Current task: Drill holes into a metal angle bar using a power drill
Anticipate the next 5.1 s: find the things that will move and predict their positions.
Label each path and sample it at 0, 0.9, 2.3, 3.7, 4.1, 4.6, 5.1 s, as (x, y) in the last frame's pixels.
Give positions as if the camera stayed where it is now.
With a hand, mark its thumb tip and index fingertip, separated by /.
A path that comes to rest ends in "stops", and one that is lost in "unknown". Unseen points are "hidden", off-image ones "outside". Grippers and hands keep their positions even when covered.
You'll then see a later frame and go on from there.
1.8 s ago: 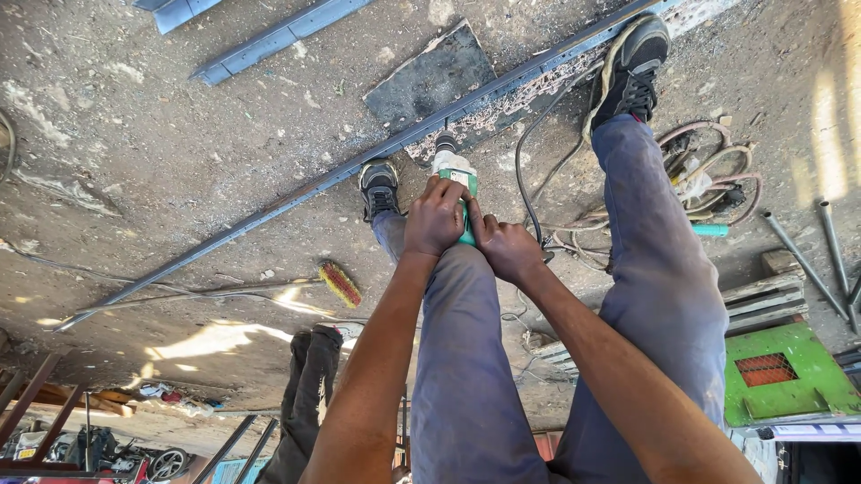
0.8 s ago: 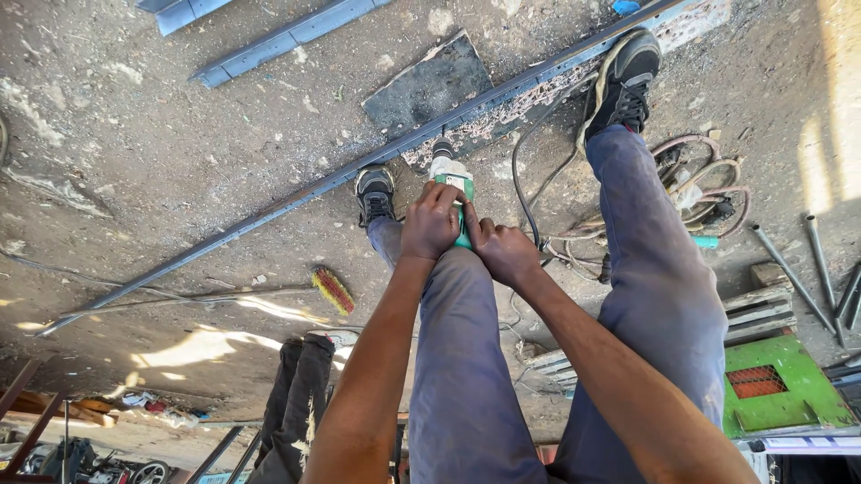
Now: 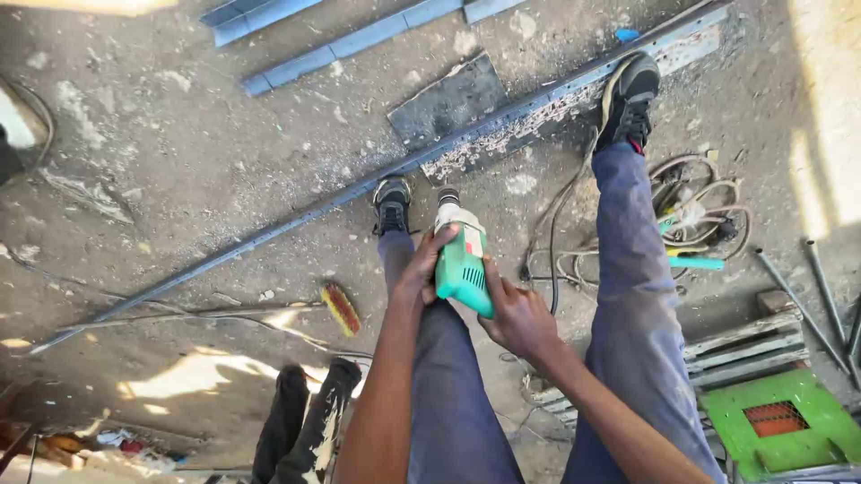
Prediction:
green and white power drill: (460, 253) (439, 218) (438, 211) (434, 206) (428, 210) stops
left hand: (464, 224)/(457, 220) (441, 195)/(439, 194) (440, 214)/(444, 208) (420, 214)/(432, 213) (416, 219)/(429, 217) (422, 225)/(433, 224) (427, 225)/(436, 223)
right hand: (484, 315)/(486, 258) (449, 264)/(458, 216) (450, 270)/(451, 221) (460, 250)/(445, 218) (453, 253)/(437, 218) (453, 264)/(442, 223) (446, 269)/(443, 218)

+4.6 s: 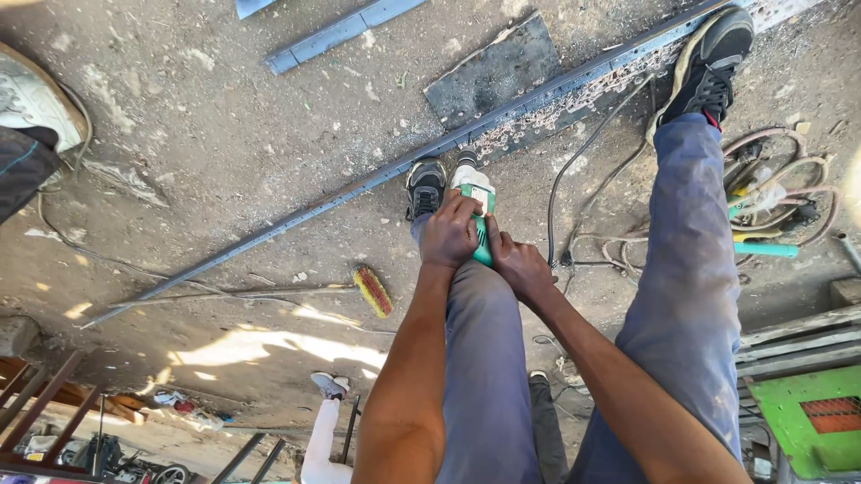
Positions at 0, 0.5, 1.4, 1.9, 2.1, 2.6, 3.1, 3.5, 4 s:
left hand: (467, 219)/(479, 217) (472, 218)/(483, 216) (472, 212)/(480, 209) (469, 209)/(480, 210) (476, 212)/(486, 211) (481, 211)/(493, 210) stops
right hand: (501, 261)/(489, 216) (493, 267)/(491, 211) (499, 262)/(487, 210) (497, 258)/(486, 206) (503, 262)/(493, 207) (511, 260)/(500, 207) stops

